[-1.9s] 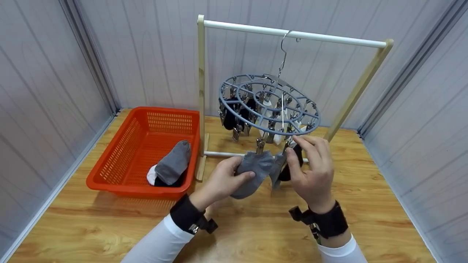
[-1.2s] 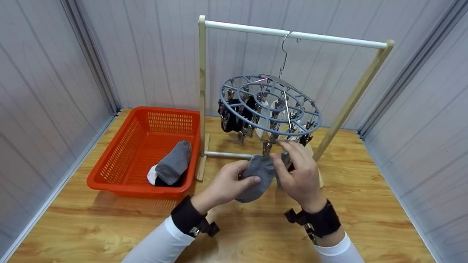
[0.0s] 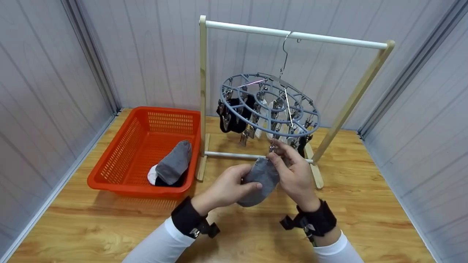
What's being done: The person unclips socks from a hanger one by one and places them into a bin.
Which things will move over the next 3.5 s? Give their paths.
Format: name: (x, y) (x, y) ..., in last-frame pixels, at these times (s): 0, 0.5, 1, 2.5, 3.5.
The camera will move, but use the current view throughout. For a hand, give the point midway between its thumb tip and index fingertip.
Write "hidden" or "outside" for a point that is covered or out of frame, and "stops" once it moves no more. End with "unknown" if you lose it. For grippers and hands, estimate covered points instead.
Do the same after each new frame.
gray sock: (260, 181) (260, 181) (260, 182) (242, 180) (193, 150)
left hand: (258, 181) (258, 180) (252, 181) (241, 175) (193, 138)
right hand: (268, 145) (271, 149) (273, 150) (275, 146) (301, 134)

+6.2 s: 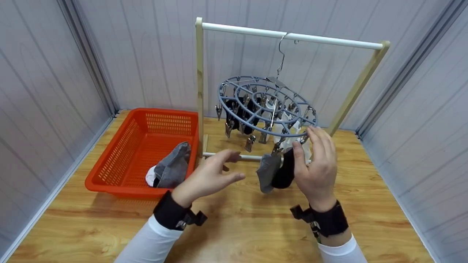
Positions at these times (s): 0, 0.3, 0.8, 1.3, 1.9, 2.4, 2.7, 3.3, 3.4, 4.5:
gray sock: (268, 172) (268, 172) (255, 171) (251, 171) (254, 180) (258, 186) stops
left hand: (241, 162) (245, 165) (248, 165) (247, 167) (253, 170) (257, 176) stops
right hand: (299, 134) (296, 137) (285, 142) (282, 145) (277, 149) (266, 150) stops

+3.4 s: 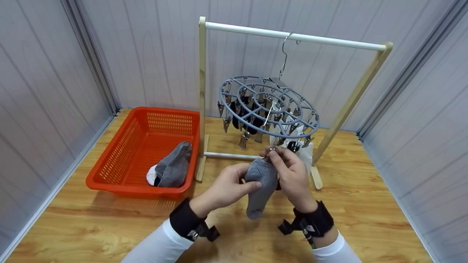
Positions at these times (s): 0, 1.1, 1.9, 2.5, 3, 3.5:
gray sock: (260, 187) (259, 186) (253, 193) (245, 185) (227, 166) (197, 149)
left hand: (260, 179) (258, 179) (254, 187) (245, 178) (226, 160) (194, 140)
right hand: (266, 150) (269, 149) (271, 151) (272, 149) (298, 140) (300, 135)

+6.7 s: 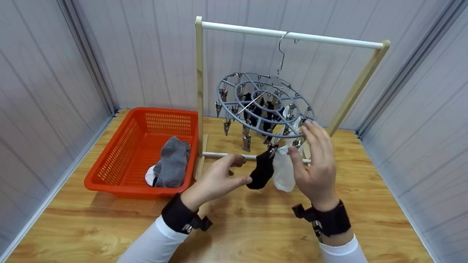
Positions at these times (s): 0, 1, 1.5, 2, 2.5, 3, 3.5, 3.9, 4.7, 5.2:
black sock: (261, 169) (256, 169) (248, 165) (246, 175) (251, 181) (252, 182) (254, 182) (254, 182) (253, 183) (244, 187)
left hand: (246, 168) (251, 169) (245, 166) (247, 170) (253, 179) (256, 178) (256, 179) (256, 178) (254, 182) (245, 184)
right hand: (293, 137) (283, 140) (276, 146) (274, 151) (266, 150) (264, 147) (267, 145) (268, 148) stops

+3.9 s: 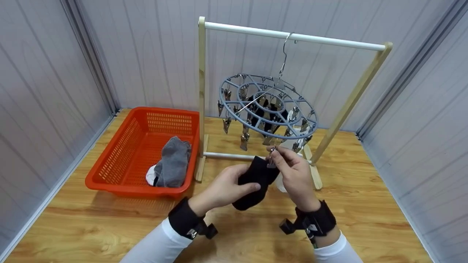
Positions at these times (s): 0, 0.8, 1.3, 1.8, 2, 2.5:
black sock: (255, 183) (254, 184) (245, 187) (235, 178) (229, 173) (212, 160)
left hand: (257, 179) (255, 183) (246, 185) (238, 176) (233, 171) (214, 157)

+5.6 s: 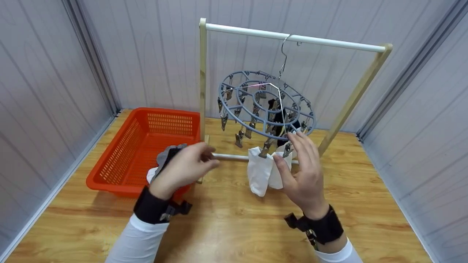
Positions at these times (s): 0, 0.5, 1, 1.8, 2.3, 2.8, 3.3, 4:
white sock: (259, 172) (259, 172) (259, 172) (250, 174) (257, 184) stops
left hand: (216, 156) (246, 163) (252, 167) (251, 168) (256, 175) stops
right hand: (280, 144) (286, 144) (282, 144) (277, 147) (273, 150) (272, 147) (272, 149) (273, 154)

